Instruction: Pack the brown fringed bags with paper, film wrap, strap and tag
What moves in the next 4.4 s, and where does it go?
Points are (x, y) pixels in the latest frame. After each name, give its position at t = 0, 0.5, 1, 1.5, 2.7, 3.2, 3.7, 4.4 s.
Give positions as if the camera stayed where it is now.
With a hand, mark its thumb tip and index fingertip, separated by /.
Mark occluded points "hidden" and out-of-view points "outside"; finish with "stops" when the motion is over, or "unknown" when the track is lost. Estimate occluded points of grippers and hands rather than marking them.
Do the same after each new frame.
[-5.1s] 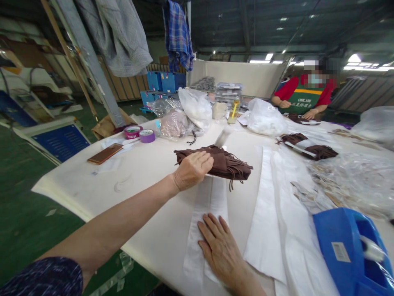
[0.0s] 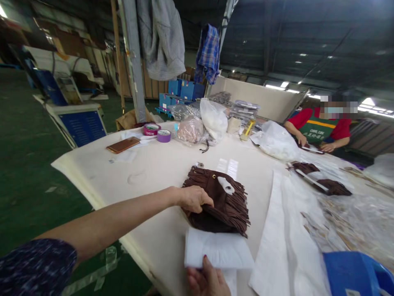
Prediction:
brown fringed bag: (217, 201) (216, 198) (215, 202) (215, 202) (217, 203) (213, 202) (207, 195) (207, 196)
white film wrap strip: (222, 166) (222, 166) (222, 166) (222, 166) (222, 166) (222, 166) (225, 163) (229, 159)
left hand: (199, 209)/(211, 213) (203, 218)/(207, 217) (204, 231)/(217, 221) (200, 229)/(216, 221) (221, 171)/(219, 173) (235, 184)/(226, 176) (232, 188)/(228, 183) (235, 190)/(229, 185)

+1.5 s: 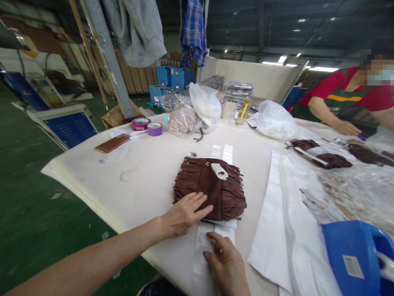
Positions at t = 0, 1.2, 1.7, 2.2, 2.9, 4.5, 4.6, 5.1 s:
brown fringed bag: (210, 189) (211, 186) (209, 185) (203, 174) (202, 173) hidden (208, 184) (202, 185)
white film wrap strip: (215, 152) (215, 152) (215, 152) (219, 149) (223, 145) (212, 186) (212, 187) (212, 191)
left hand: (196, 216)/(212, 208) (213, 157)/(212, 159) (230, 169)/(221, 162) (228, 173)/(224, 169) (231, 175)/(225, 171) unknown

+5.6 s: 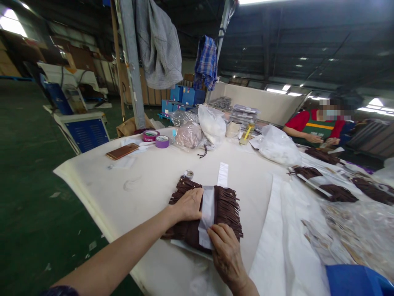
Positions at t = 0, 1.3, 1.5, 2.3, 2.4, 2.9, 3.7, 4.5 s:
white film wrap strip: (207, 211) (208, 201) (208, 200) (209, 196) (208, 197) stops
left hand: (204, 214)/(204, 197) (199, 240)/(210, 228) (199, 237)/(210, 225) (201, 232)/(210, 221) (200, 233)/(210, 220) (201, 232)/(210, 220) (200, 229)/(207, 226) (201, 220)/(203, 217)
right hand: (215, 240)/(205, 231) (211, 272)/(209, 256) (220, 270)/(216, 253) (220, 256)/(220, 250) (220, 255)/(219, 249) (207, 257)/(198, 249) (204, 251)/(194, 249) (206, 209)/(208, 219)

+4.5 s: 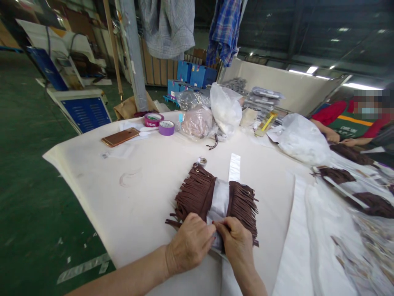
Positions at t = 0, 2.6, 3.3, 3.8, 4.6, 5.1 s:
brown fringed bag: (217, 208) (217, 208) (217, 208) (217, 208) (217, 208) (207, 228)
white film wrap strip: (219, 207) (220, 210) (222, 200) (221, 208) (218, 210) (205, 233)
left hand: (212, 237)/(215, 233) (215, 238)/(218, 234) (215, 240)/(217, 234) (216, 239)/(217, 234) (196, 222)/(194, 204) (183, 226)/(171, 205)

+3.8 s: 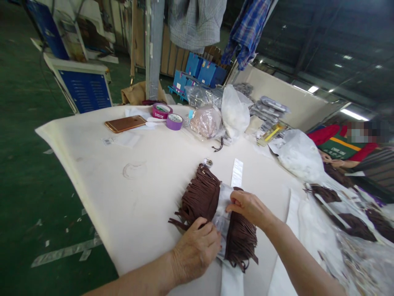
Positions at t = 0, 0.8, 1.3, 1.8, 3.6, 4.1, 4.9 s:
brown fringed bag: (220, 216) (220, 214) (209, 236) (203, 243) (198, 232) stops
white film wrap strip: (223, 212) (220, 214) (206, 235) (209, 245) (206, 223) stops
brown hang tag with string: hidden hidden hidden hidden hidden (341, 268) outside
left hand: (220, 245)/(221, 240) (204, 225)/(202, 207) (192, 229)/(178, 205) (192, 191)/(193, 189) unknown
right hand: (229, 205)/(231, 206) (244, 246)/(252, 235) (238, 272)/(253, 248) (226, 235)/(220, 220) (349, 273)/(349, 274) (341, 262)/(340, 260) outside

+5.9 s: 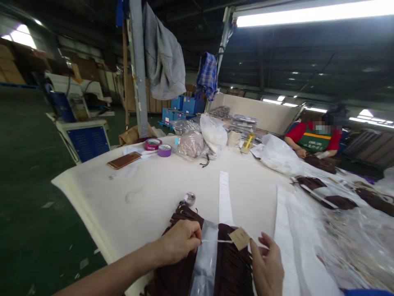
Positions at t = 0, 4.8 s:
brown fringed bag: (203, 259) (185, 254)
left hand: (197, 245)/(201, 246) (186, 205)/(179, 205)

